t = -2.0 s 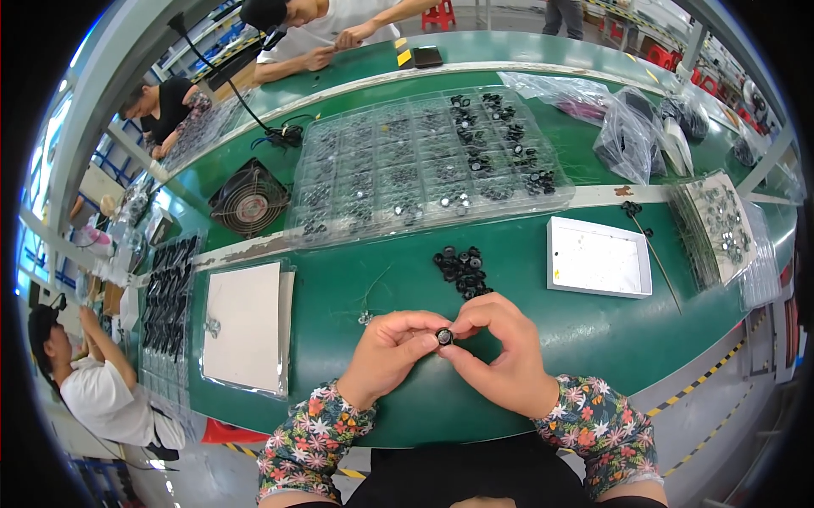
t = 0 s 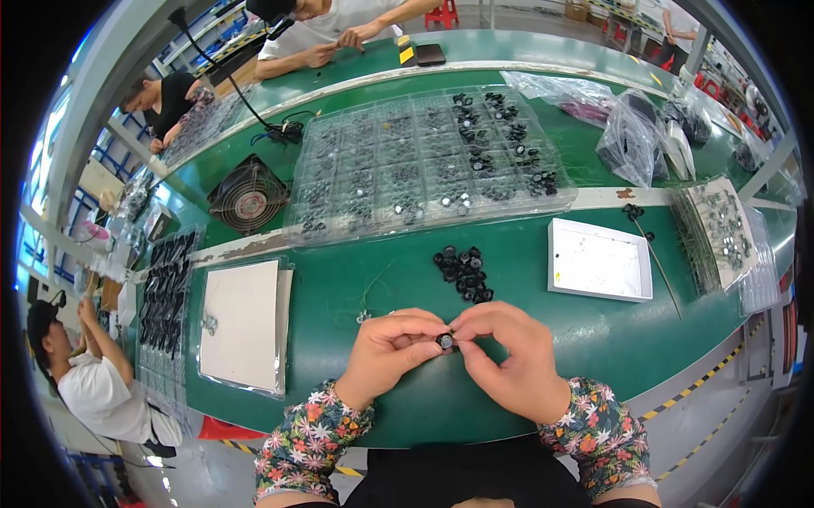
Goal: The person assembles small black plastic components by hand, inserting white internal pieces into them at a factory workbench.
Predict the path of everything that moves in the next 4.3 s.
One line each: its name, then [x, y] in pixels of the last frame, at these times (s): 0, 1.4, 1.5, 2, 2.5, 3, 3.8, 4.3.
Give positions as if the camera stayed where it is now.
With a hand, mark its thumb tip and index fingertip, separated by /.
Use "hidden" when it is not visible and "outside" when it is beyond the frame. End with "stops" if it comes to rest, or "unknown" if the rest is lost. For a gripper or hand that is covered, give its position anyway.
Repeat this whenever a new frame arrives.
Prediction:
black round cap with silver insert: [445, 342] [446, 345] [445, 342] [442, 341] [443, 343] [442, 327] [439, 321] [434, 323]
left hand: [442, 349]/[449, 330] [438, 352]/[453, 333] [438, 351]/[452, 332] [438, 353]/[448, 333] [439, 354]/[447, 335] [439, 336]/[448, 318] [437, 325]/[445, 313] [435, 325]/[447, 310]
right hand: [469, 344]/[472, 336] [460, 345]/[465, 334] [459, 345]/[465, 332] [449, 345]/[456, 342] [449, 345]/[457, 346] [454, 336]/[457, 327] [453, 325]/[462, 322] [450, 327]/[450, 322]

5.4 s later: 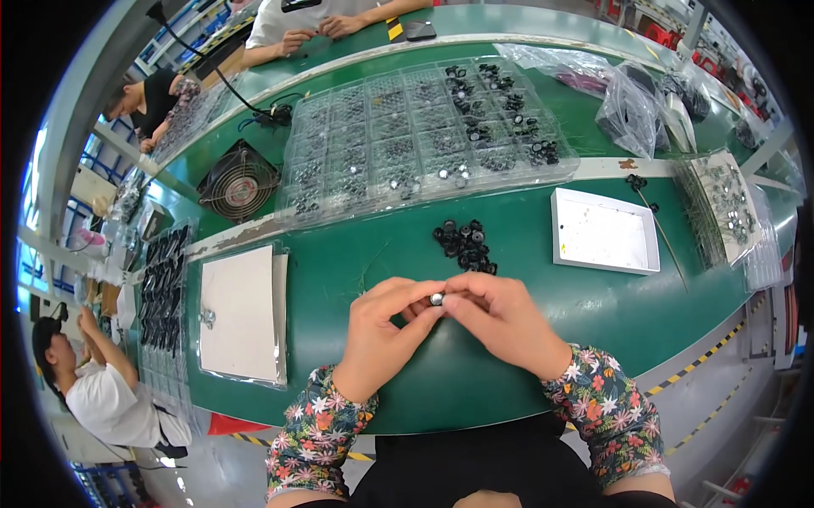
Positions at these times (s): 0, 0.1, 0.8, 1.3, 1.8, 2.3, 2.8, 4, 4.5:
black round cap with silver insert: [436, 300] [431, 299] [437, 306] [434, 312] [461, 333] [458, 345] stops
small white-silver disc with thin wires: [393, 293] [393, 293] [393, 293] [393, 293] [393, 293] [393, 293] [393, 293] [393, 293] [407, 278]
left hand: [440, 311]/[449, 283] [438, 310]/[444, 282] [438, 317]/[447, 289] [430, 315]/[441, 298] [463, 339]/[473, 320] [460, 351]/[467, 338] [457, 355]/[463, 334] [394, 300]/[394, 284] [403, 282]/[407, 274]
right hand: [452, 305]/[446, 292] [451, 309]/[446, 292] [469, 308]/[464, 299] [486, 328]/[483, 318] [558, 307]/[557, 298] [483, 339]/[484, 334] [480, 355]/[484, 339] [456, 300]/[466, 288] [457, 297]/[463, 285]

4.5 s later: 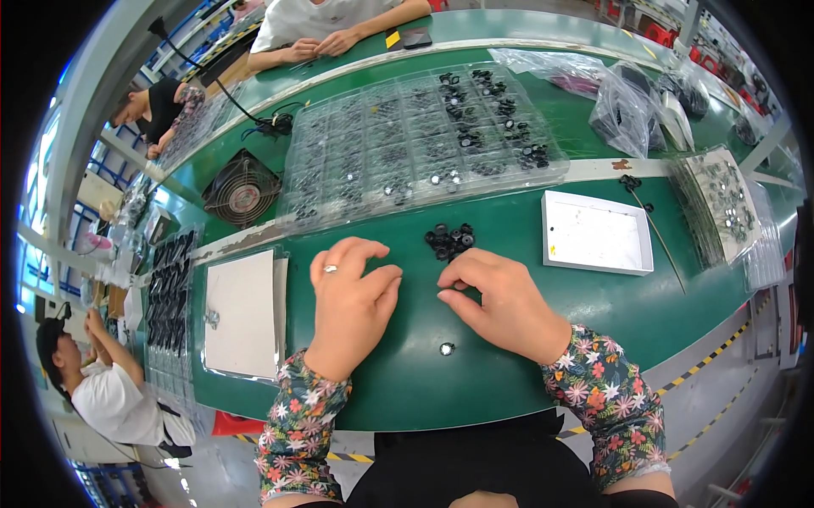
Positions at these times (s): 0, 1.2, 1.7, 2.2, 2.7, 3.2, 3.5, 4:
small white-silver disc with thin wires: [398, 282] [430, 294] [430, 297] [432, 299] [428, 301] [428, 294] [429, 291] [436, 297]
left hand: [396, 286]/[400, 278] [435, 305]/[429, 289] [432, 311]/[430, 290] [429, 308]/[429, 294] [421, 308]/[422, 298] [418, 302]/[416, 292] [419, 303]/[419, 290] [430, 304]/[432, 292]
right hand: [448, 300]/[454, 288] [449, 302]/[450, 292] [454, 310]/[452, 299] [454, 307]/[454, 302] [442, 309]/[446, 303] [439, 313]/[441, 300] [439, 312]/[441, 297] [451, 298]/[458, 296]

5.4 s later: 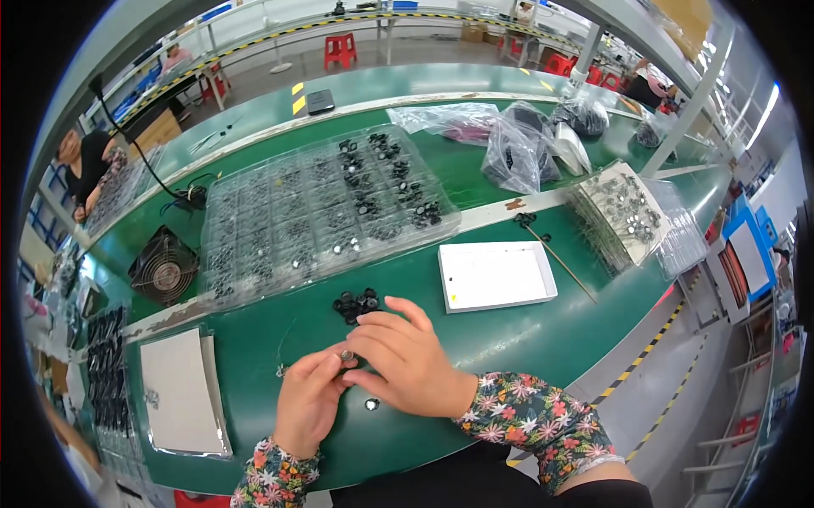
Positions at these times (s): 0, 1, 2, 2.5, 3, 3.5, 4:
small white-silver disc with thin wires: [347, 356] [352, 354] [353, 355] [340, 368] [329, 361] [337, 347] [356, 368]
left hand: [336, 359]/[353, 346] [357, 361]/[348, 347] [358, 364]/[356, 346] [346, 373]/[345, 364] [337, 366]/[335, 359] [337, 356]/[337, 341] [360, 377]/[359, 356]
right hand: [356, 374]/[355, 349] [371, 357]/[361, 347] [384, 354]/[370, 348] [396, 374]/[376, 352] [402, 357]/[399, 352] [432, 327]/[420, 316] [377, 388]/[368, 356]

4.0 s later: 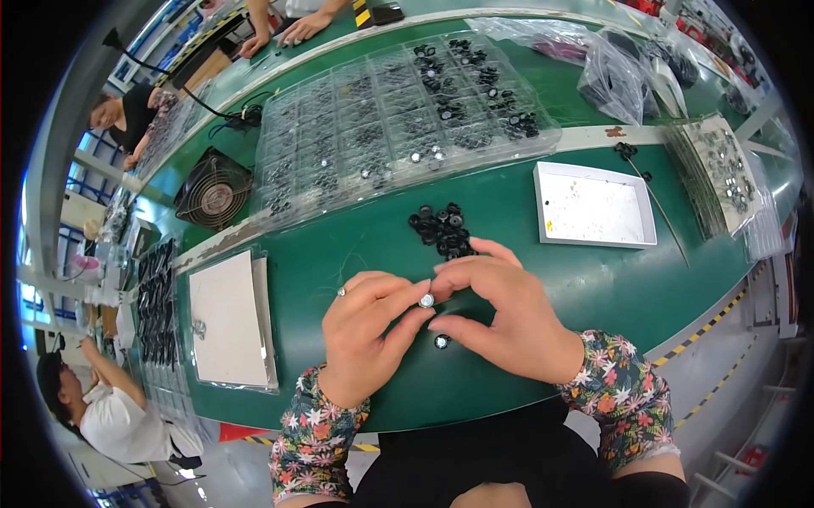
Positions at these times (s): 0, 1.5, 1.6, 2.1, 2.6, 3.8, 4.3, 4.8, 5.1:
small white-silver disc with thin wires: [426, 300] [473, 260] [467, 263] [448, 272] [444, 282] [443, 290] [443, 295] stops
black round plastic cap: hidden hidden [419, 215] [417, 278] [429, 280] [439, 291] stops
left hand: [430, 309]/[432, 285] [405, 230]/[408, 210] [413, 224]/[414, 208] [422, 288]/[422, 261] [413, 285]/[431, 260] [426, 292]/[439, 272] [430, 301]/[441, 279] [439, 309]/[447, 287] [434, 305]/[440, 286]
right hand: [448, 325]/[442, 286] [481, 275]/[475, 265] [478, 271]/[470, 260] [463, 282]/[465, 263] [458, 289]/[457, 273] [459, 297]/[454, 278] [459, 302]/[457, 286] [458, 305]/[460, 293] [452, 306]/[456, 295]

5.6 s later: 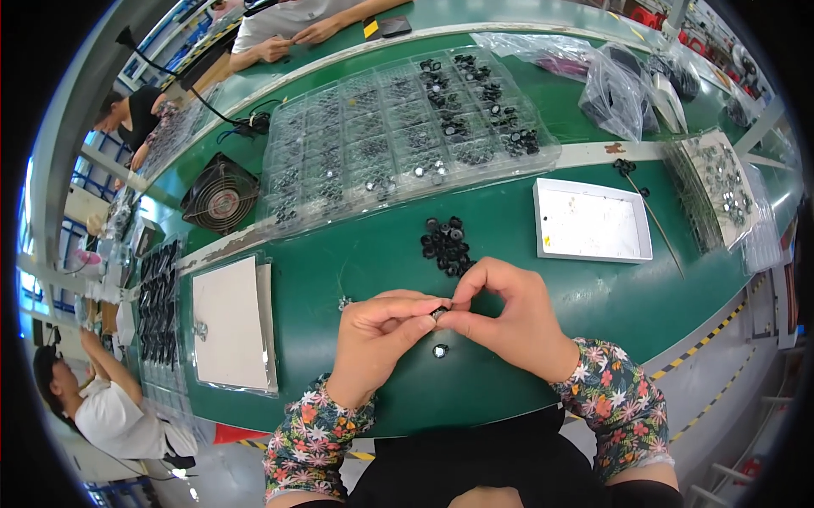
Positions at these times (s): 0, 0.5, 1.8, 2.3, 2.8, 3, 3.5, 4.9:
small white-silver disc with thin wires: [440, 314] [444, 312] [438, 311] [438, 309] [437, 307] [437, 306] [430, 294] [431, 303]
black round plastic cap: [439, 311] [443, 311] [438, 310] [445, 307] [447, 307] [437, 304] [432, 295] [433, 303]
left hand: [434, 323]/[442, 304] [436, 325]/[446, 304] [439, 315]/[444, 301] [445, 314]/[451, 299] [444, 312]/[451, 297] [439, 306]/[443, 292] [437, 305]/[447, 278] [430, 312]/[434, 292]
right hand: [449, 318]/[469, 302] [447, 319]/[463, 301] [452, 313]/[457, 313] [460, 311]/[464, 312] [461, 312]/[464, 312] [456, 305]/[461, 306] [452, 298]/[453, 293] [471, 311]/[454, 302]

